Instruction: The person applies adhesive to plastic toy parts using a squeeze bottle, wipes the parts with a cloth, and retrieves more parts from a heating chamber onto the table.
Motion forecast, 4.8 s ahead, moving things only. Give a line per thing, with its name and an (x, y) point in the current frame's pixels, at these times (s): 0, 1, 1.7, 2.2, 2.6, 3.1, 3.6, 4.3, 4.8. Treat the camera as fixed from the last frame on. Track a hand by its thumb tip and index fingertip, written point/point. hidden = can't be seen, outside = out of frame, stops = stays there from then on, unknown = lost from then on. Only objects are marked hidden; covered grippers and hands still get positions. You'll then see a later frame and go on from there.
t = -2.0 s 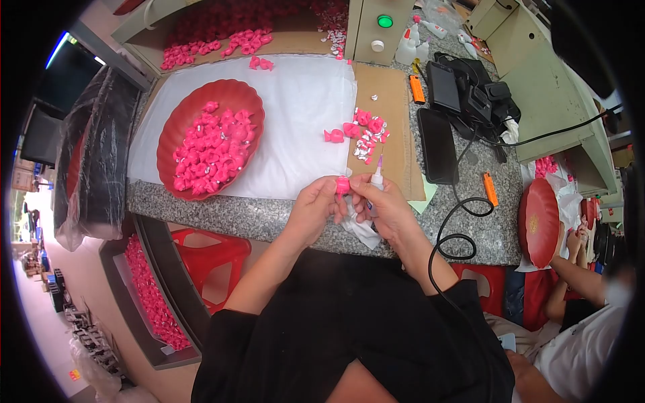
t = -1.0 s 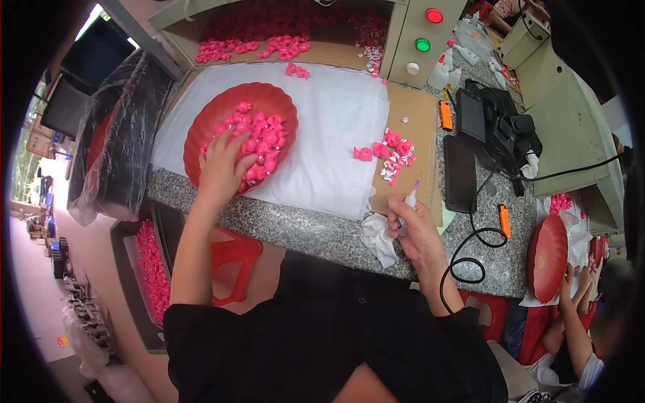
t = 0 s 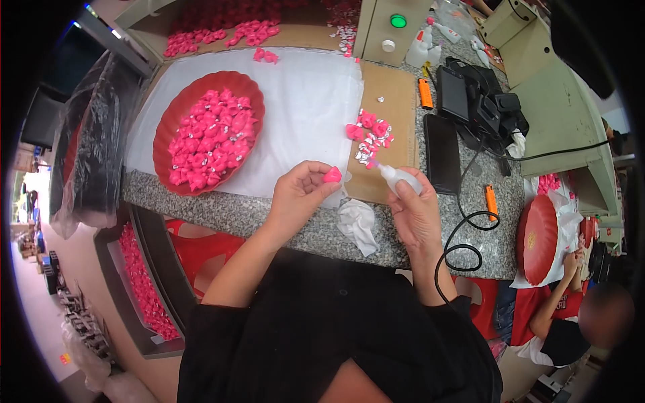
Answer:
translucent glue squeeze bottle: (399, 179) (393, 184) (391, 184) (388, 195) (385, 197) (382, 198) (382, 198) (387, 192) (387, 192)
left hand: (338, 188)/(335, 175) (319, 184)/(317, 170) (331, 186)/(327, 172) (333, 191)/(328, 178) (334, 193)/(328, 180) (334, 193)/(328, 180) (334, 192)/(327, 180) (332, 190)/(331, 175) (328, 189)/(331, 176)
right hand: (397, 184)/(398, 170) (392, 181)/(386, 176) (398, 182)/(389, 177) (382, 196)/(391, 186) (375, 202)/(388, 191) (370, 204)/(384, 190) (369, 203)/(384, 190) (376, 197)/(387, 186) (376, 196)/(389, 186)

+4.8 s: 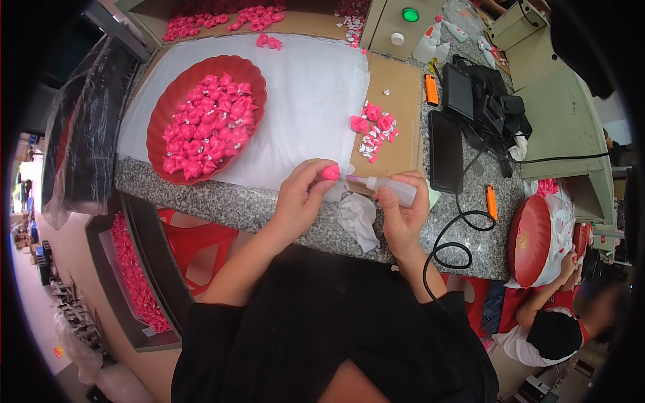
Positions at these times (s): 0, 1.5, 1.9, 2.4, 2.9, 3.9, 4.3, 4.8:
translucent glue squeeze bottle: (392, 188) (393, 179) (393, 181) (399, 190) (395, 213) (363, 198) (374, 190) (441, 188)
crumpled white wiping cloth: (358, 219) (358, 219) (358, 219) (358, 219) (358, 219) (344, 221) (354, 219) (368, 224)
pink plastic toy figure: (331, 172) (333, 188) (333, 188) (325, 182) (323, 186) hidden hidden (329, 187)
left hand: (330, 182)/(334, 168) (335, 194)/(346, 182) (333, 195)/(344, 183) (331, 196)/(331, 179) (330, 199)/(324, 185) (328, 210)/(335, 201) (328, 206)/(333, 196) (335, 199)/(331, 185)
right hand: (381, 192)/(395, 182) (384, 179)/(392, 169) (384, 182)/(391, 172) (388, 203)/(400, 180) (381, 217)/(383, 204) (350, 207)/(355, 202) (360, 204)/(363, 204) (422, 181)/(424, 181)

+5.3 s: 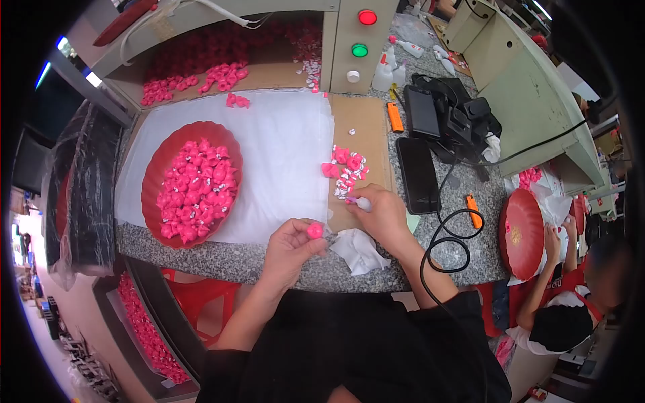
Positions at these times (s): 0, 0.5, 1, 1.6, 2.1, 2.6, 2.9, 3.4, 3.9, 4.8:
translucent glue squeeze bottle: (362, 203) (367, 198) (364, 226) (364, 228) (358, 228) (356, 227) (355, 228) (357, 236) (375, 216) (358, 219)
pink plastic toy figure: (314, 231) (317, 227) (323, 230) (322, 231) (324, 232) (322, 233) (323, 233) (289, 216) hidden hidden
pink plastic toy figure: (331, 169) (331, 169) (331, 169) (331, 169) (331, 169) (331, 169) (331, 169) (331, 169) (333, 171) (328, 226)
left hand: (322, 240)/(316, 232) (321, 234)/(318, 226) (327, 236)/(328, 222) (326, 236)/(326, 223) (327, 238)/(329, 225) (328, 239)/(330, 227) (330, 241)/(328, 223) (291, 221)/(297, 207) (340, 178)/(329, 158) (334, 239)/(331, 225)
right hand: (353, 208)/(356, 199) (351, 202)/(353, 195) (339, 228)/(338, 228) (337, 228)/(338, 230) (337, 229)/(339, 233) (334, 231)/(336, 235) (334, 229)/(336, 233) (349, 219)/(347, 226) (382, 204)/(366, 200) (361, 221)/(354, 210)

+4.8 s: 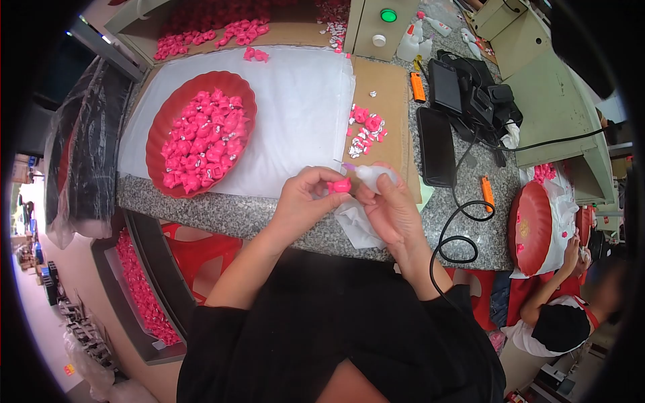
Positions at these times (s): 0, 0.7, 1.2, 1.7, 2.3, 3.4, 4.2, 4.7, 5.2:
translucent glue squeeze bottle: (374, 177) (394, 188) (382, 194) (382, 193) (384, 188) (383, 187) (402, 172) (397, 150) (382, 155)
pink plastic toy figure: (340, 185) (323, 179) (326, 182) (326, 182) (325, 181) (328, 186) stops
left hand: (346, 197)/(344, 182) (330, 188)/(324, 173) (331, 192)/(324, 176) (329, 191)/(324, 177) (326, 192)/(325, 173) (322, 192)/(331, 173) (331, 200)/(323, 190) (330, 195)/(323, 188) (328, 197)/(331, 176)
right hand: (377, 180)/(371, 168) (388, 190)/(394, 177) (367, 201)/(382, 187) (367, 200)/(382, 185) (371, 193)/(384, 180) (370, 192)/(382, 179) (392, 179)/(400, 166) (390, 153)/(396, 143) (375, 159)/(373, 151)

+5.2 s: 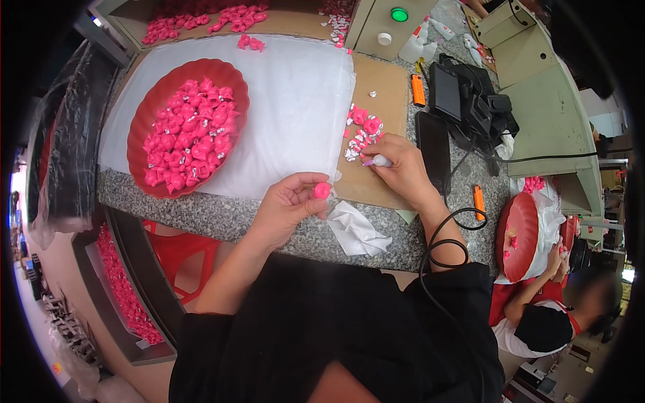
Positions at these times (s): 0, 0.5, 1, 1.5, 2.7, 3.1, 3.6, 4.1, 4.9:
translucent glue squeeze bottle: (380, 160) (379, 190) (369, 199) (366, 197) (376, 195) (396, 180) (404, 169) (406, 168) (397, 168)
pink plastic toy figure: (321, 190) (331, 196) (329, 199) (329, 199) (307, 185) hidden hidden hidden hidden
pink plastic toy figure: (372, 125) (372, 125) (372, 125) (372, 125) (372, 125) (372, 125) (372, 125) (358, 131) (333, 142)
tiny white and pink toy piece: hidden (350, 190) (339, 198) (338, 200) hidden hidden hidden hidden hidden
left hand: (324, 203)/(327, 181) (333, 202)/(336, 187) (335, 206)/(337, 191) (332, 203)/(336, 191) (303, 188)/(315, 178) (297, 126)/(302, 98) (354, 125)/(359, 117) (372, 132)/(382, 124) (333, 162)/(337, 151)
right hand: (373, 164)/(371, 155) (358, 190)/(355, 192) (349, 198)/(347, 201) (346, 197)/(346, 199) (379, 171)/(365, 184) (404, 169)/(385, 159) (412, 166)/(405, 162) (420, 163)/(408, 162) (407, 170)/(399, 163)

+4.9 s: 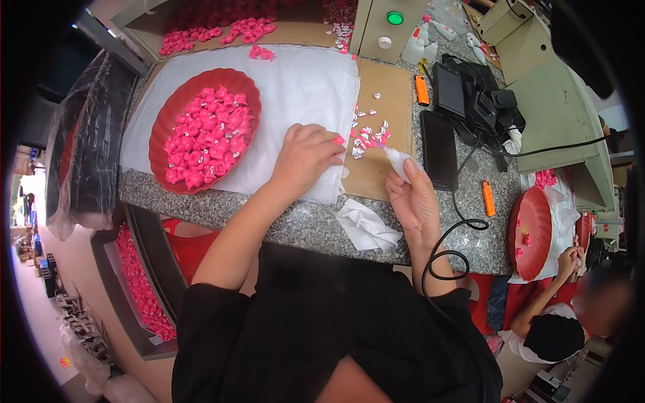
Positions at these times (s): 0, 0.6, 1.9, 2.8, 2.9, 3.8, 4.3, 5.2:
translucent glue squeeze bottle: (399, 162) (392, 168) (380, 189) (382, 182) (382, 182) (381, 180) (383, 183) (415, 140)
pink plastic toy figure: (339, 141) (326, 180) hidden (324, 181) (324, 181) (327, 184) (327, 184) (327, 177)
left hand: (339, 160)/(342, 149) (328, 184)/(339, 177) unknown
right hand: (409, 163)/(401, 158) (405, 164)/(394, 161) (371, 195)/(383, 180) unknown

